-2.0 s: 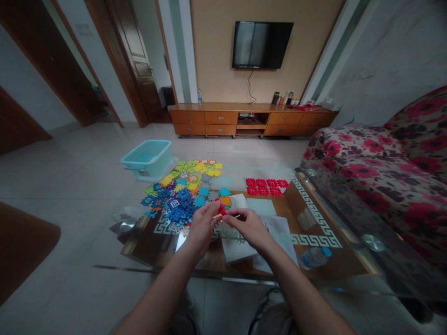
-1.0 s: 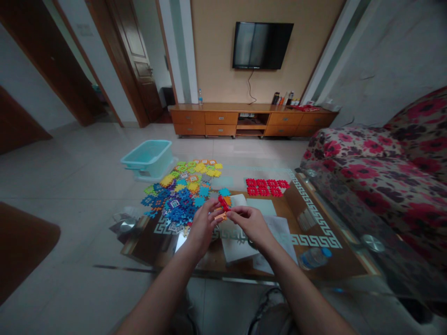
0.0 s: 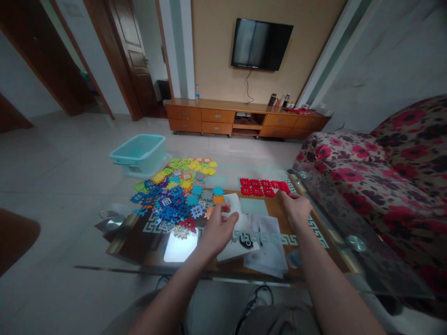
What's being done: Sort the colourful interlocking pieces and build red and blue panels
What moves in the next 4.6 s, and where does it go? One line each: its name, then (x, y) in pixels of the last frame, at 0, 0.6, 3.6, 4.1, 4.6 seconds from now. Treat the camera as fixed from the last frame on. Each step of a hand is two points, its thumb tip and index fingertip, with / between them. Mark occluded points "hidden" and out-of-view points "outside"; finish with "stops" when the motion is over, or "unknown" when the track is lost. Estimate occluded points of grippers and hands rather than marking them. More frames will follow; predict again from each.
left hand: (235, 212)/(231, 208) (236, 208)/(241, 213) (241, 212)/(244, 218) (242, 214)/(244, 217) (235, 226)/(228, 215)

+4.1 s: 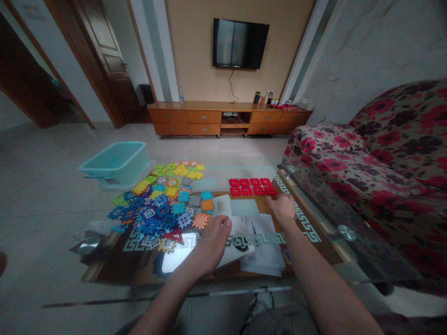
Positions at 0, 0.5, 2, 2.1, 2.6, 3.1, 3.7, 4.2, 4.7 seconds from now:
orange interlocking tile: (201, 221) (201, 221) (201, 221) (201, 221) (201, 221) (201, 221) (204, 221) (203, 224) (185, 214)
left hand: (227, 221)/(231, 223) (222, 234)/(215, 222) (167, 230)/(156, 220) (165, 231)/(151, 222) (169, 237)/(168, 217) (180, 245)/(183, 227) (195, 237)/(207, 222) (198, 234)/(207, 223) (194, 219)/(193, 210)
right hand: (270, 197)/(277, 199) (276, 205)/(278, 202) (231, 251)/(217, 246) (230, 250)/(218, 247) (229, 250)/(219, 249) (227, 247)/(220, 247) (231, 240)/(224, 241) (225, 240)/(224, 243) (227, 228)/(227, 231)

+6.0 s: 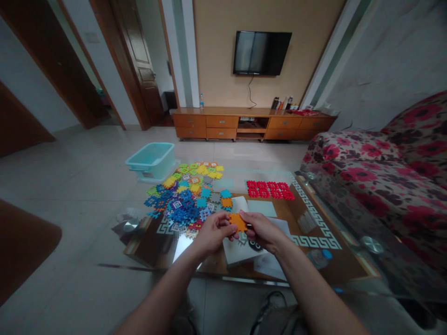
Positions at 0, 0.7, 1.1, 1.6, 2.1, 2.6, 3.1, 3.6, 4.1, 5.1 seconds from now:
orange interlocking tile: (238, 222) (229, 234) (214, 240) (208, 239) hidden hidden hidden hidden (213, 240) (213, 240)
left hand: (241, 227)/(237, 223) (187, 208)/(186, 204) (179, 220)/(171, 214) (157, 220)/(154, 216) (159, 224)/(156, 216) (188, 213)/(186, 201) (191, 218)/(191, 209) (192, 219)/(190, 213) (176, 209)/(169, 203) (190, 206)/(182, 201)
right hand: (237, 211)/(237, 223) (232, 227)/(231, 228) (219, 233)/(218, 235) (210, 226)/(208, 223) (199, 231)/(196, 225) (198, 231)/(195, 228) (197, 232)/(195, 228) (208, 230)/(205, 227) (212, 232)/(211, 230) (223, 225)/(222, 220)

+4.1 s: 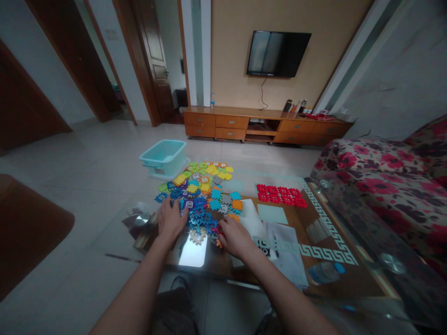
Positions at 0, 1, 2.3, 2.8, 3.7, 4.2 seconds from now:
dark blue interlocking tile: hidden (191, 207) (244, 220) stops
left hand: (186, 207)/(179, 201) (201, 205)/(194, 200) (201, 213)/(198, 205) (199, 215)/(195, 203) (196, 204)/(186, 197) (201, 205)/(195, 201)
right hand: (221, 233)/(220, 231) (235, 227)/(233, 222) (248, 218)/(246, 215) stops

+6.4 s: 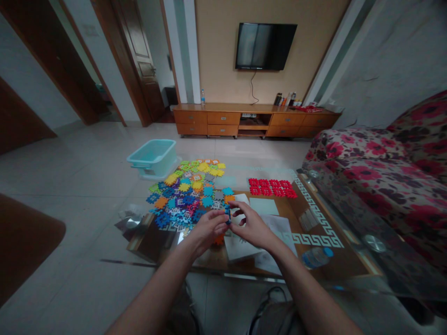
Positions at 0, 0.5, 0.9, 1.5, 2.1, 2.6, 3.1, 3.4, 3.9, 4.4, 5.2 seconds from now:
dark blue interlocking tile: (228, 216) (229, 215) (229, 215) (229, 216) (228, 219) (225, 218) (221, 213) (221, 212) (221, 212) (221, 211) (252, 197)
dark blue interlocking piece: (227, 214) (228, 213) (228, 214) (228, 214) (226, 218) (224, 217) (220, 212) (220, 211) (220, 211) (221, 211) (251, 196)
left hand: (230, 216)/(223, 212) (231, 218)/(223, 213) (231, 219)/(224, 213) (231, 218)/(224, 213) (228, 214)/(225, 214) (224, 210)/(221, 211) (219, 204)/(215, 204) (219, 204)/(214, 203) (220, 205)/(214, 203) (220, 205)/(214, 203) (208, 199)/(213, 202)
right hand: (234, 224)/(228, 203) (233, 226)/(226, 207) (233, 226)/(226, 208) (232, 226)/(227, 208) (231, 229)/(225, 212) (227, 226)/(229, 203) (221, 219)/(220, 222) (221, 216)/(220, 221) (222, 217)/(220, 220) (222, 215)/(220, 219) (251, 203)/(256, 204)

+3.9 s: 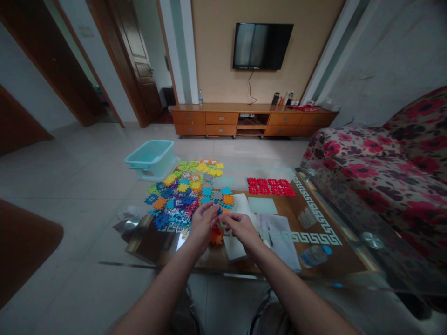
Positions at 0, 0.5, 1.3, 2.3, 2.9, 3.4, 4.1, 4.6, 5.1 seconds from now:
dark blue interlocking tile: (219, 212) (220, 211) (250, 196) (256, 200) stops
dark blue interlocking piece: (219, 211) (219, 210) (250, 195) (256, 200) stops
left hand: (218, 205)/(213, 203) (218, 204)/(212, 203) (206, 199)/(212, 202) stops
right hand: (221, 217)/(218, 220) (221, 215)/(218, 219) (249, 202)/(254, 203) (254, 205)/(263, 208) stops

